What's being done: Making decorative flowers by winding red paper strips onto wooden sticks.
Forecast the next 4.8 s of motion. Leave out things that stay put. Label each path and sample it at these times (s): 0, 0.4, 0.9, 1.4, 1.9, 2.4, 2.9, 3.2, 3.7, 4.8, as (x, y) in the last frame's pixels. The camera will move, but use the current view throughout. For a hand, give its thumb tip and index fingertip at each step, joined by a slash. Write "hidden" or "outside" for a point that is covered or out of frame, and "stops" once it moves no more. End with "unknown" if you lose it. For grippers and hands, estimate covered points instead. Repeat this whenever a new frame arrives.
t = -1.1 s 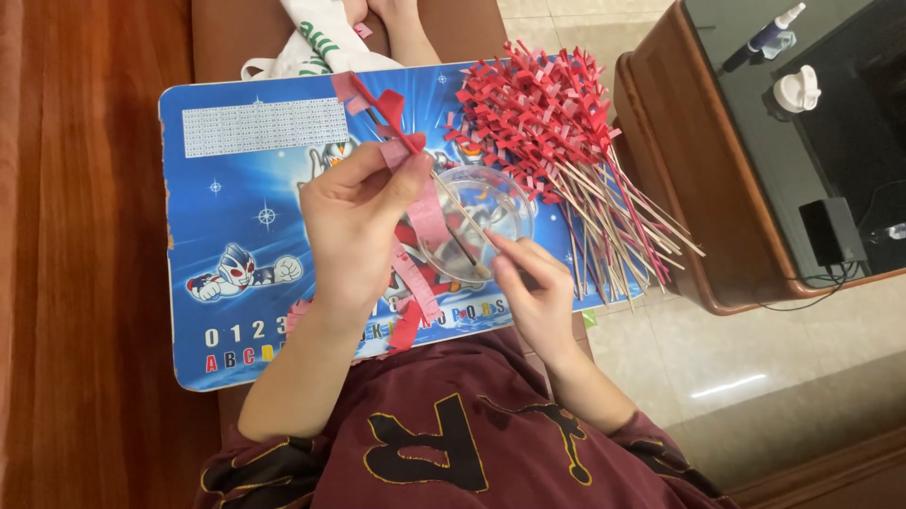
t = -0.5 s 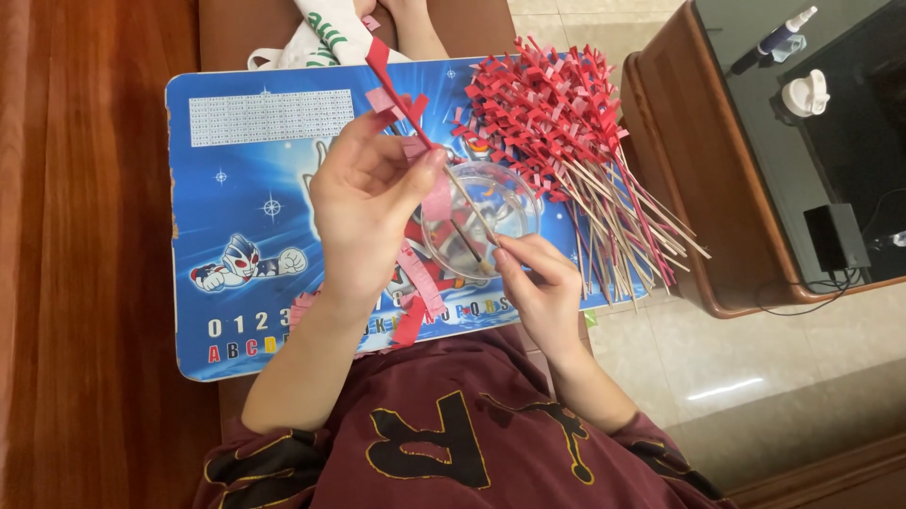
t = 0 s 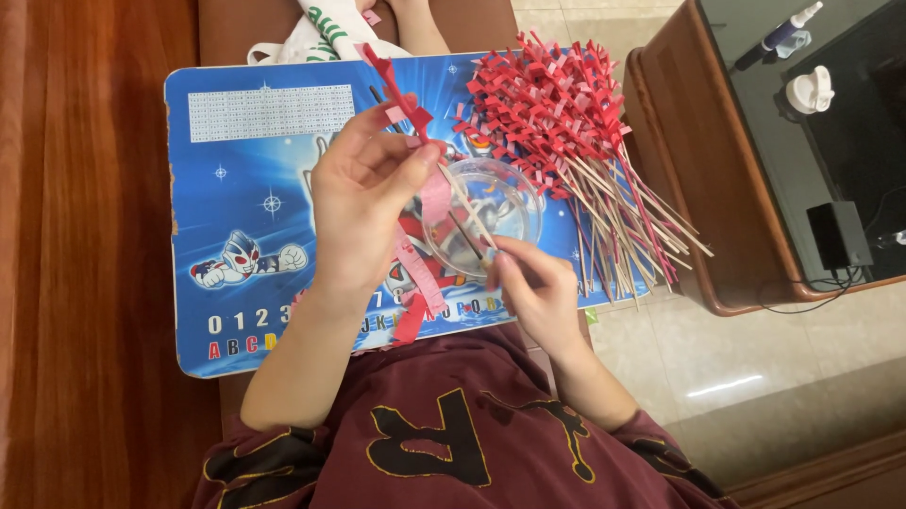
wooden stick wound with red and pink fringed paper: (436, 158) (459, 152) (469, 159) (473, 172) (470, 172) (404, 176) (353, 160) (345, 159) (421, 162) (444, 151)
left hand: (427, 155)/(410, 105) (443, 161)/(423, 114) (455, 173)/(440, 127) (468, 183)/(453, 139) (466, 181)/(433, 128) (401, 178)/(360, 129) (347, 156)/(312, 121) (340, 155)/(308, 126) (419, 161)/(378, 119) (435, 155)/(406, 113)
right hand: (499, 261)/(488, 241) (509, 250)/(501, 232) (506, 245)/(505, 221) (504, 246)/(503, 219) (514, 235)/(513, 208) (525, 193)/(515, 168) (540, 189)/(522, 170) (534, 205)/(516, 189) (551, 184)/(528, 164) (496, 205)/(488, 190)

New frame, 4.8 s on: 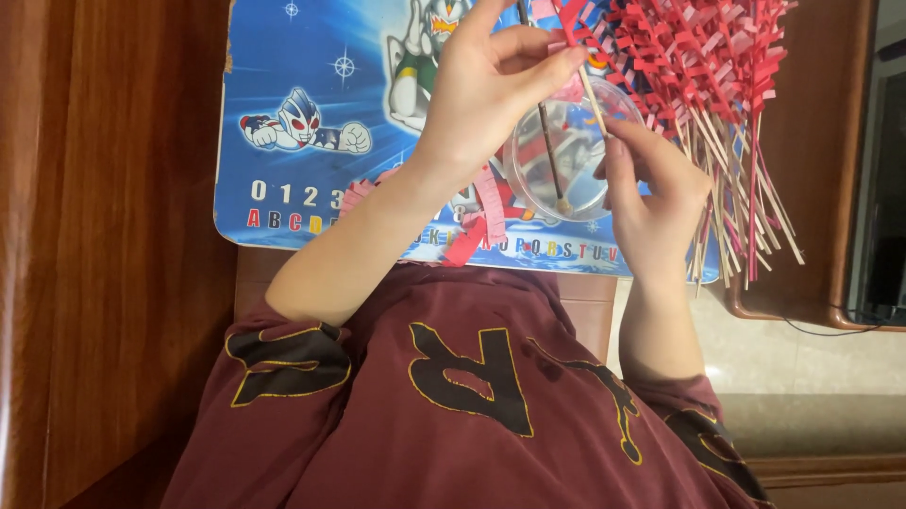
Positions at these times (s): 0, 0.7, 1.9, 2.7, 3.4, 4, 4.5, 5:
wooden stick wound with red and pink fringed paper: (578, 59) (590, 76) (609, 97) (656, 110) (664, 124) (612, 66) (724, 147) (746, 111)
left hand: (571, 61)/outside (569, 88)/(558, 8) (601, 125)/(610, 109) (621, 156)/(622, 117) (613, 153)/(629, 142) (586, 105)/(588, 57) (627, 167)/(630, 131) (546, 211)/(547, 195)
right hand: (610, 146)/(606, 126) (604, 140)/(613, 121) (670, 120)/(697, 79) (658, 119)/(704, 61) (669, 133)/(681, 82) (638, 172)/(641, 141) (704, 197)/(713, 180) (799, 192)/(807, 177)

